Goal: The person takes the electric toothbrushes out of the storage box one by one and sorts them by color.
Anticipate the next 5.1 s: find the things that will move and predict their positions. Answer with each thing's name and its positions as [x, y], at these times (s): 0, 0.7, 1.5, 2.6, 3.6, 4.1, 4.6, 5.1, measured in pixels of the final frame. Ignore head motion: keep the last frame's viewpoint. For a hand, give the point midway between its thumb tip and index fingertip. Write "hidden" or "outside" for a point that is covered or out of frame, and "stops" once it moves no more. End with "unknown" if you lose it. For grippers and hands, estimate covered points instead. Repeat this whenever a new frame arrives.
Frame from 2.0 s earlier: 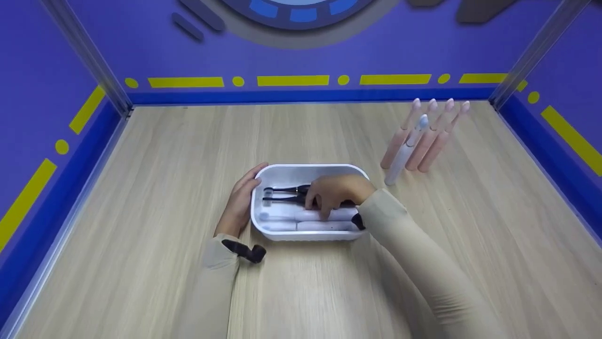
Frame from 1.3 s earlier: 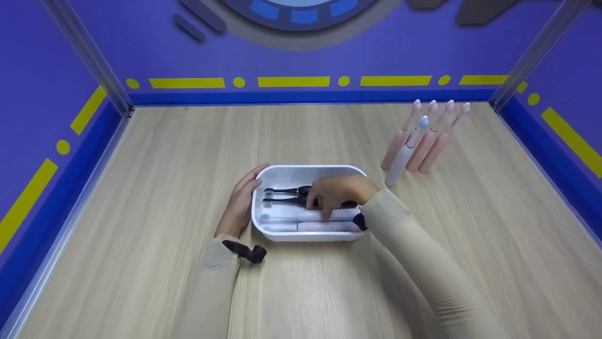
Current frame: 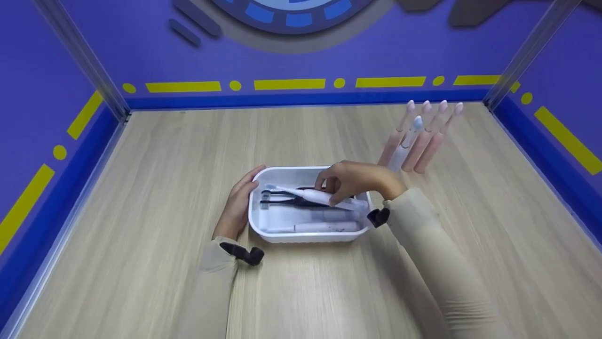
white electric toothbrush: [318, 197] [326, 184] [345, 166] [383, 162] [409, 159] [419, 158] [421, 157] [415, 159]
right hand: [328, 202] [332, 190] [350, 174] [389, 171] [413, 167] stops

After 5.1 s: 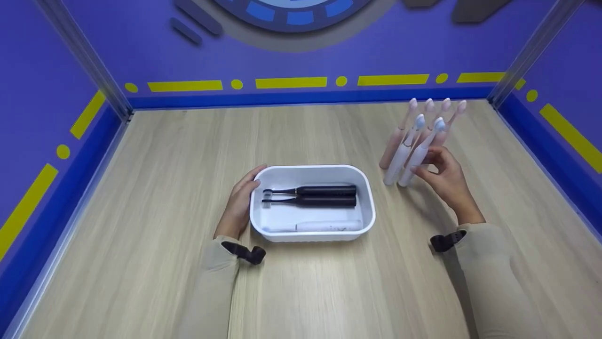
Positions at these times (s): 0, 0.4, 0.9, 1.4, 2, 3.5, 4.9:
right hand: [420, 165] [416, 166] [416, 166] [416, 167] [422, 165] [398, 173] [344, 189]

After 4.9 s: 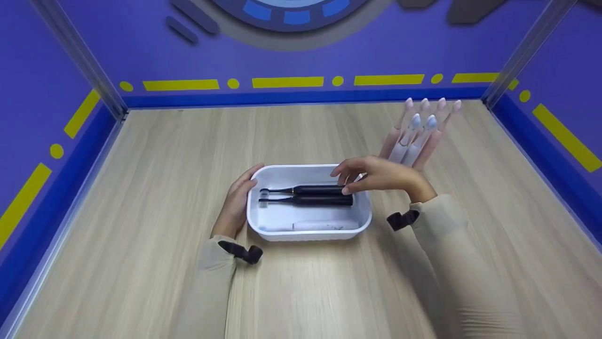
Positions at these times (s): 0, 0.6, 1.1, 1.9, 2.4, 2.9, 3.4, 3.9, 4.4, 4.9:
right hand: [341, 188] [329, 199] [319, 203] [315, 220] [315, 227] [316, 229] stops

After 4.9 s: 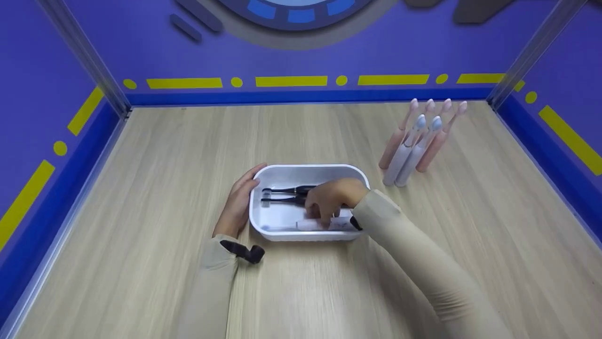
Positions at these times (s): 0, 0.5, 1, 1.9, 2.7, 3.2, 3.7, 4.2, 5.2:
white electric toothbrush with dark markings: [311, 224] [312, 222] [314, 217] [318, 203] [334, 182] [354, 168] [379, 160] [402, 156] [432, 153]
right hand: [323, 229] [324, 226] [325, 222] [332, 209] [345, 191] [360, 177] [385, 172] [408, 168] [433, 163]

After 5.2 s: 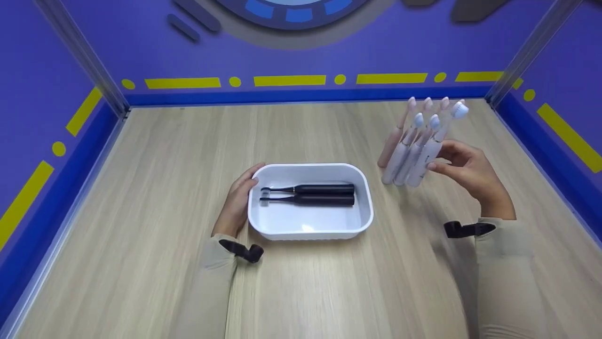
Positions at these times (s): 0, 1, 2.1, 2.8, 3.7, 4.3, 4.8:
right hand: [431, 161] [433, 164] [425, 164] [427, 166] [443, 162] [449, 163] [435, 169]

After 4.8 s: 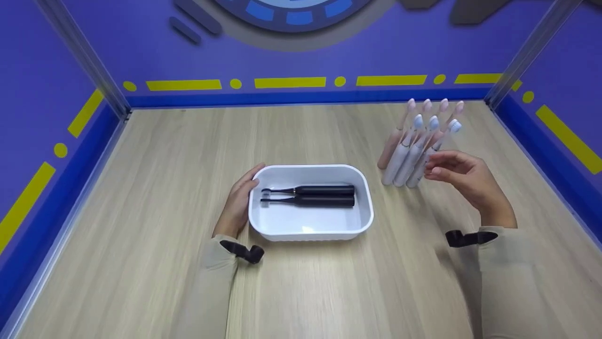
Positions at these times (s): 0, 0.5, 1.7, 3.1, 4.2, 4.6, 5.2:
right hand: [434, 170] [408, 175] [343, 182] [318, 198] [315, 212] stops

